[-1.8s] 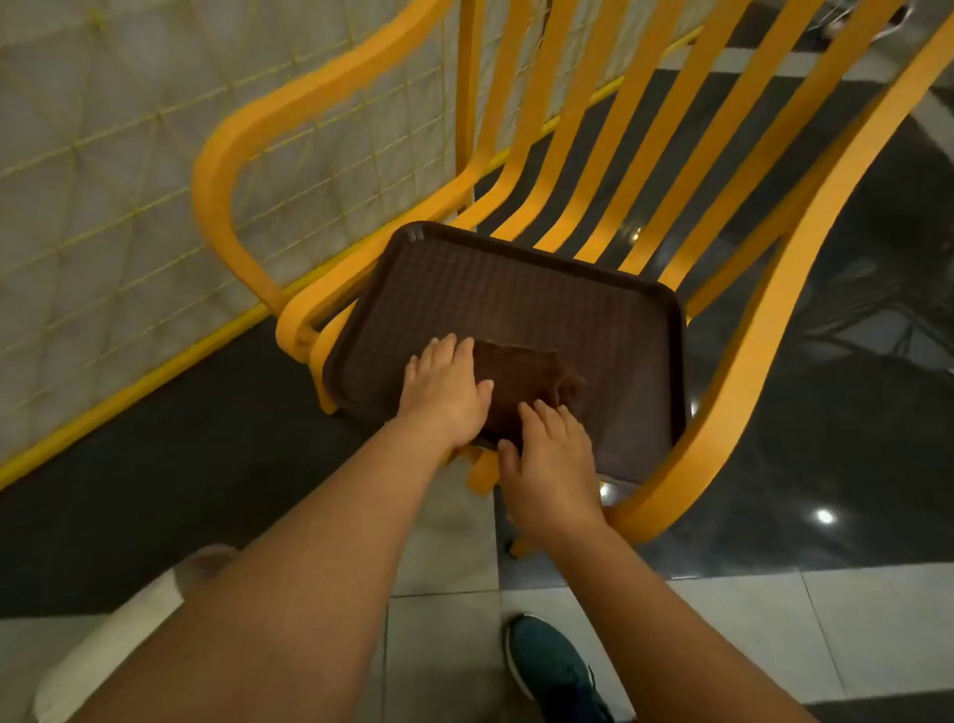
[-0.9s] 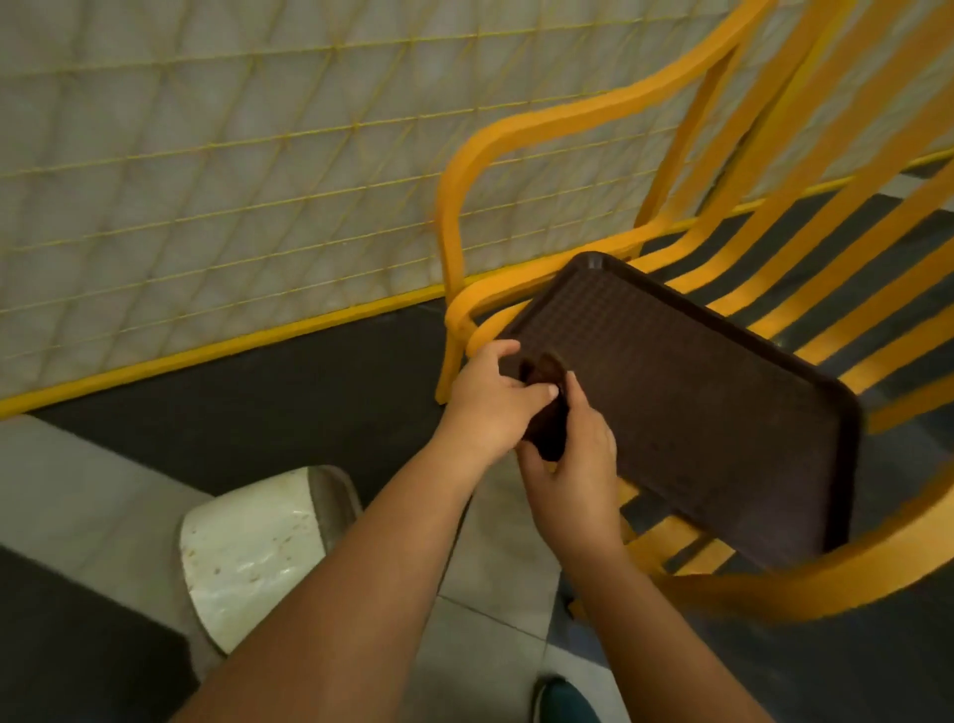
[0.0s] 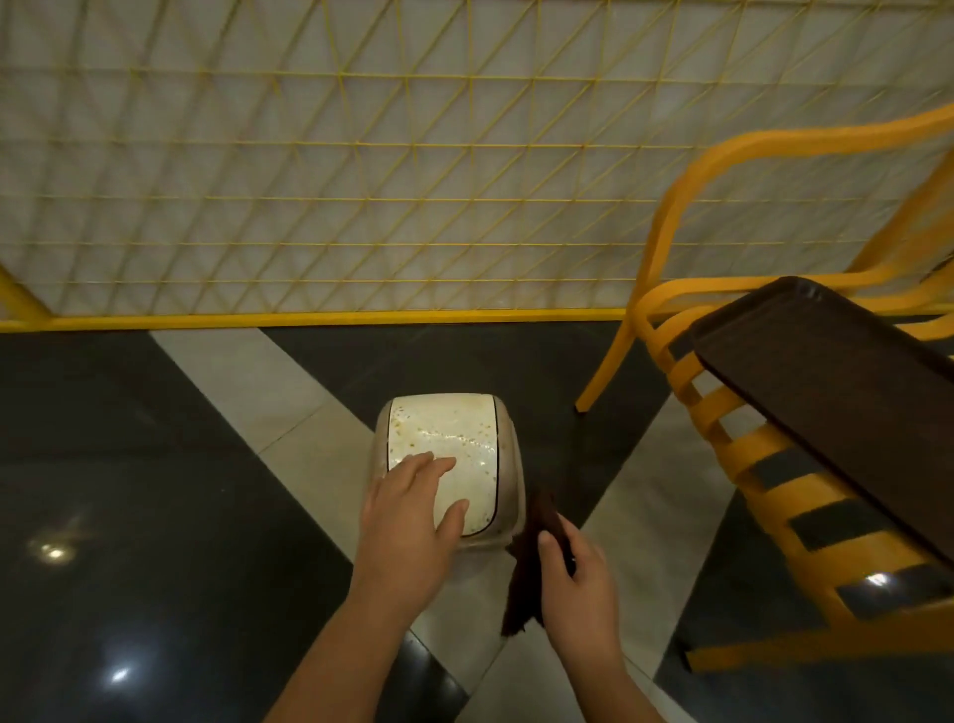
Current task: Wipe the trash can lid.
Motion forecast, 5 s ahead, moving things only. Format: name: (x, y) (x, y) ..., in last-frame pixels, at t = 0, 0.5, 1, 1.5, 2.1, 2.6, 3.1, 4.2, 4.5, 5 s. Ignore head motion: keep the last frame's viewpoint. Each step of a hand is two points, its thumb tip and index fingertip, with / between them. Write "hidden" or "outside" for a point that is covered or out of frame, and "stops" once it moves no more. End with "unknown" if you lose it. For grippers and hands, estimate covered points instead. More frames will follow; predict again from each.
dark brown rag: (531, 564) (514, 515) (511, 516) (497, 505) (489, 521) (491, 487) (490, 511) (474, 581) (471, 587) (495, 533)
small beige trash can with white swing lid: (444, 470) (442, 472) (438, 475) (432, 482) (429, 483) stops
left hand: (465, 491)/(454, 448) (476, 427)/(476, 388) (486, 417)/(490, 389) (479, 432)/(497, 403) (473, 438)/(493, 405) (471, 439)/(491, 409) (464, 446)/(488, 407) (464, 449)/(488, 408) stops
right hand: (547, 527)/(547, 506) (511, 525)/(515, 494) (508, 523)/(510, 495) (495, 512)/(495, 483) (490, 519)/(487, 495) (497, 479)/(494, 459) (498, 496)/(497, 476) (486, 552)/(488, 543) (484, 552)/(486, 549) (500, 506)/(499, 494)

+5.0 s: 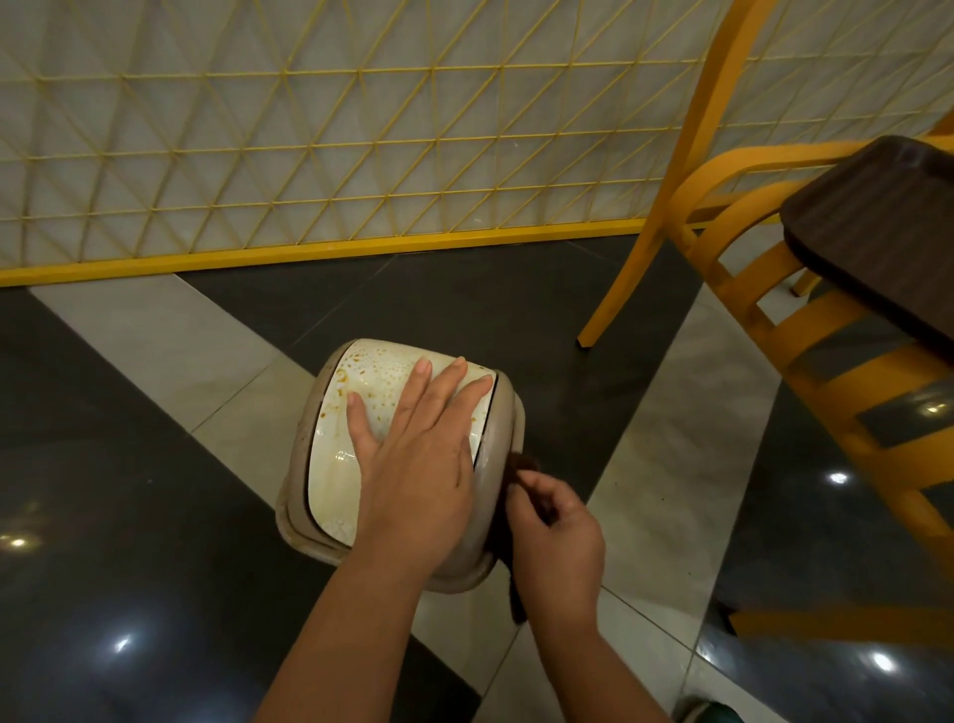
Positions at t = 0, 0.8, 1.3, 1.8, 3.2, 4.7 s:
dark brown rag: (508, 529) (517, 526) (509, 544) (506, 469) (508, 535) (460, 605)
left hand: (454, 427)/(483, 360) (456, 427)/(485, 359) (456, 429)/(486, 359) (453, 429)/(484, 365) (472, 431)/(496, 391) (449, 441)/(406, 351)
right hand: (511, 490)/(509, 474) (515, 475)/(509, 459) (509, 492)/(502, 475) (523, 409)/(517, 389) (513, 477)/(509, 462) (478, 540)/(497, 525)

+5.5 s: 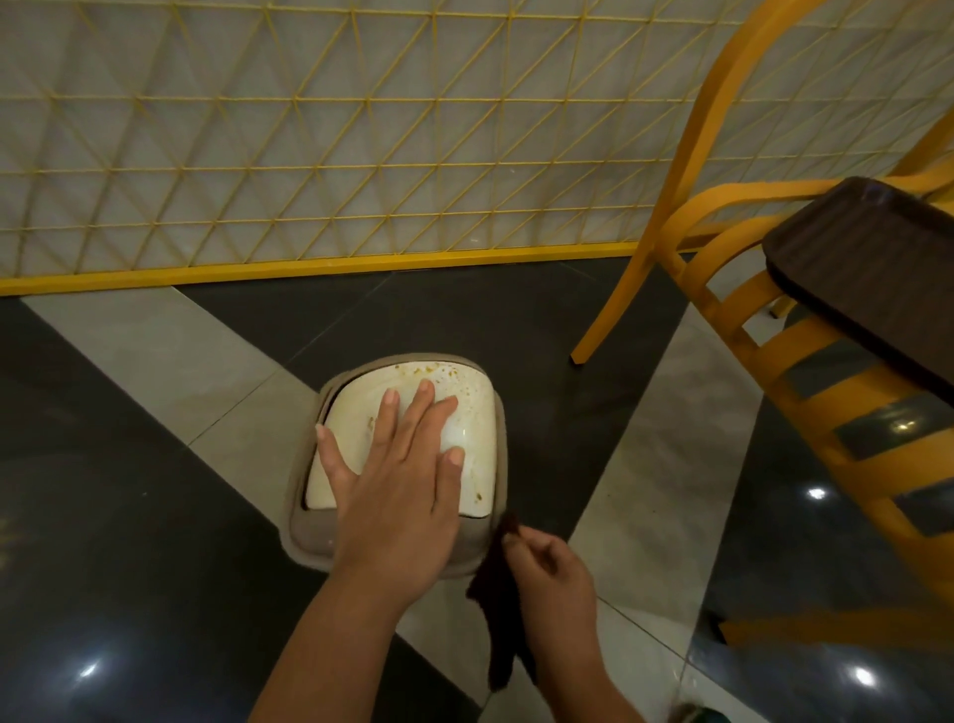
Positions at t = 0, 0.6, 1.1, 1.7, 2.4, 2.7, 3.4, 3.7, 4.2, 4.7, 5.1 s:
dark brown rag: (499, 596) (470, 574) (448, 586) (468, 513) (460, 622) (476, 577) (462, 599) (498, 524) (510, 495) (484, 490) (468, 503)
left hand: (455, 441)/(451, 377) (445, 448)/(441, 376) (429, 436)/(442, 380) (434, 438)/(448, 382) (445, 436)/(405, 370) (445, 441)/(404, 369) (451, 453)/(424, 374) (445, 453)/(418, 382) (432, 449)/(419, 378) (426, 441)/(418, 377) (427, 439)/(419, 377)
right hand: (509, 535)/(503, 529) (483, 527)/(483, 504) (458, 535)/(456, 514) (486, 472)/(483, 451) (466, 563)/(456, 555) (487, 510)/(476, 507) (484, 531)/(484, 522) (514, 456)/(515, 457) (528, 435)/(528, 428) (504, 449)/(504, 428) (485, 459)/(485, 435)

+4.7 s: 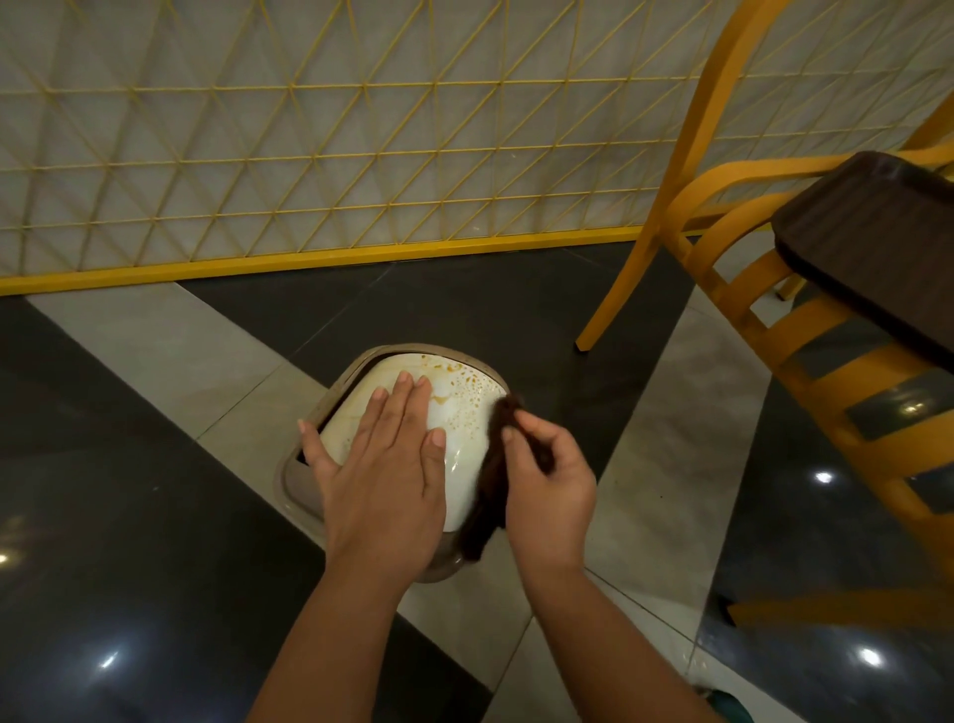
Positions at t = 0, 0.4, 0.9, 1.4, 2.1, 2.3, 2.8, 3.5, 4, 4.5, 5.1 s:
dark brown rag: (492, 477) (476, 490) (501, 497) (469, 534) (485, 511) (447, 582) (455, 554) (499, 474) (496, 490) (454, 601) (483, 532)
left hand: (433, 428)/(422, 365) (433, 427)/(424, 365) (436, 426)/(424, 366) (434, 428)/(421, 366) (437, 426)/(422, 365) (432, 423)/(421, 364) (433, 420)/(422, 364) (434, 428)/(421, 367) (440, 427)/(423, 365) (425, 427)/(417, 373) (439, 425)/(402, 371)
right hand: (511, 436)/(511, 415) (492, 446)/(492, 421) (530, 436)/(523, 408) (472, 510)/(494, 464) (503, 468)/(514, 428) (458, 560)/(467, 514) (454, 534)/(454, 496) (519, 428)/(520, 402) (519, 438)/(519, 415) (457, 571)/(453, 544) (501, 483)/(501, 463)

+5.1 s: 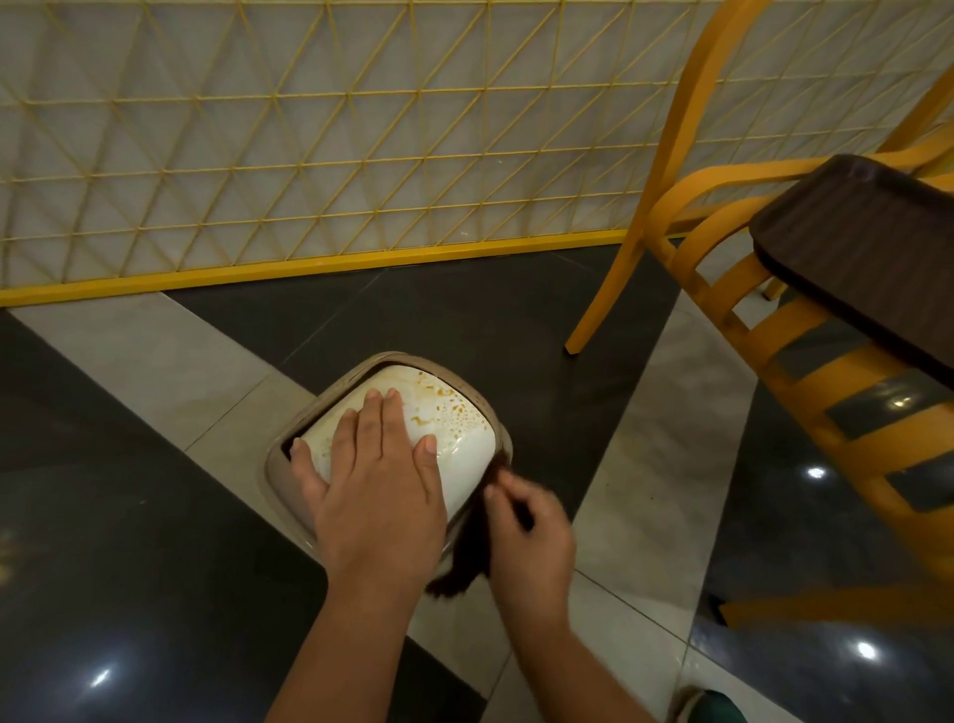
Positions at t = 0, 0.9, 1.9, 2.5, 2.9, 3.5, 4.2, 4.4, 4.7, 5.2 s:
dark brown rag: (471, 540) (485, 534) (461, 545) (491, 513) (493, 541) (515, 547) (483, 599) (504, 528) (498, 599) (498, 576)
small beige trash can with white swing lid: (389, 465) (385, 465) (391, 471) (404, 474) (404, 472) (406, 473) (403, 470) (403, 470) (403, 469) (415, 473)
left hand: (424, 434)/(387, 380) (420, 435)/(399, 375) (422, 437)/(412, 378) (436, 445)/(443, 399) (441, 443)/(444, 396) (445, 443)/(443, 397) (436, 442)/(444, 401) (447, 441)/(447, 403) (444, 443)/(446, 403) (440, 454)/(439, 389)
right hand: (488, 490)/(488, 470) (503, 469)/(505, 457) (466, 512)/(464, 487) (505, 466)/(501, 440) (513, 503)/(507, 477) (524, 481)/(517, 466) (491, 552)/(490, 532) (516, 477)/(510, 456) (503, 528)/(498, 513) (506, 512)/(501, 499)

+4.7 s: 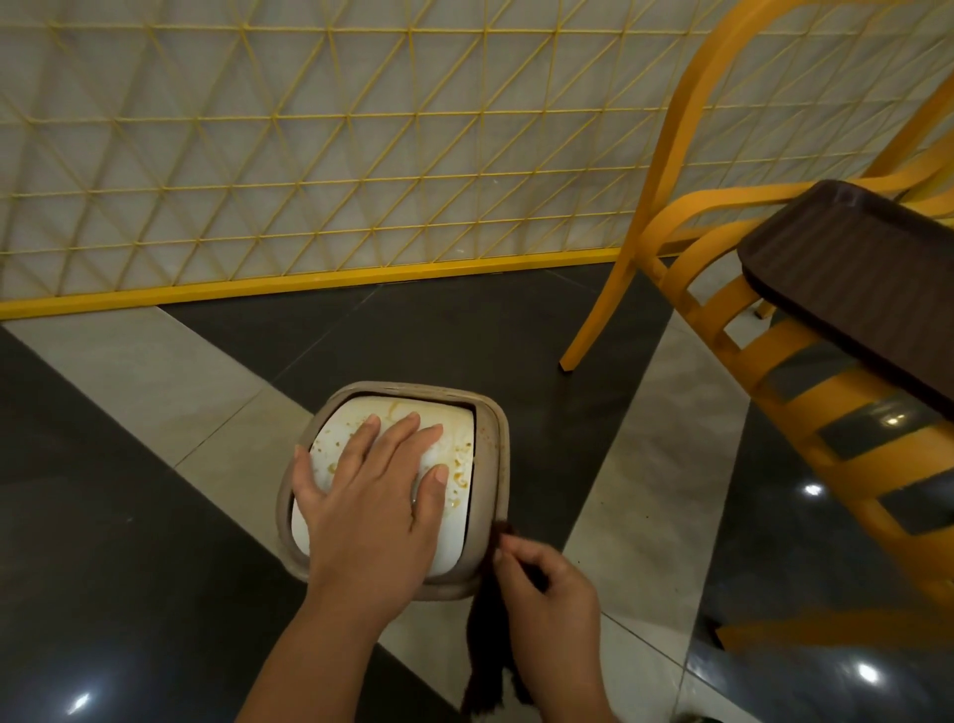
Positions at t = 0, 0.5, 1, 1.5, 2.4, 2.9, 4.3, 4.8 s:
dark brown rag: (489, 623) (489, 599) (506, 555) (462, 594) (461, 558) (472, 537) (475, 620) (487, 577)
left hand: (435, 463)/(439, 422) (430, 474)/(431, 407) (440, 468)/(434, 414) (430, 464)/(427, 404) (435, 460)/(434, 408) stops
right hand: (495, 549)/(490, 533) (498, 532)/(493, 519) (525, 484)/(515, 475) (483, 536)/(483, 513) (475, 523)/(469, 494) (481, 510)/(471, 481) (492, 547)/(482, 538) (507, 509)/(507, 498)

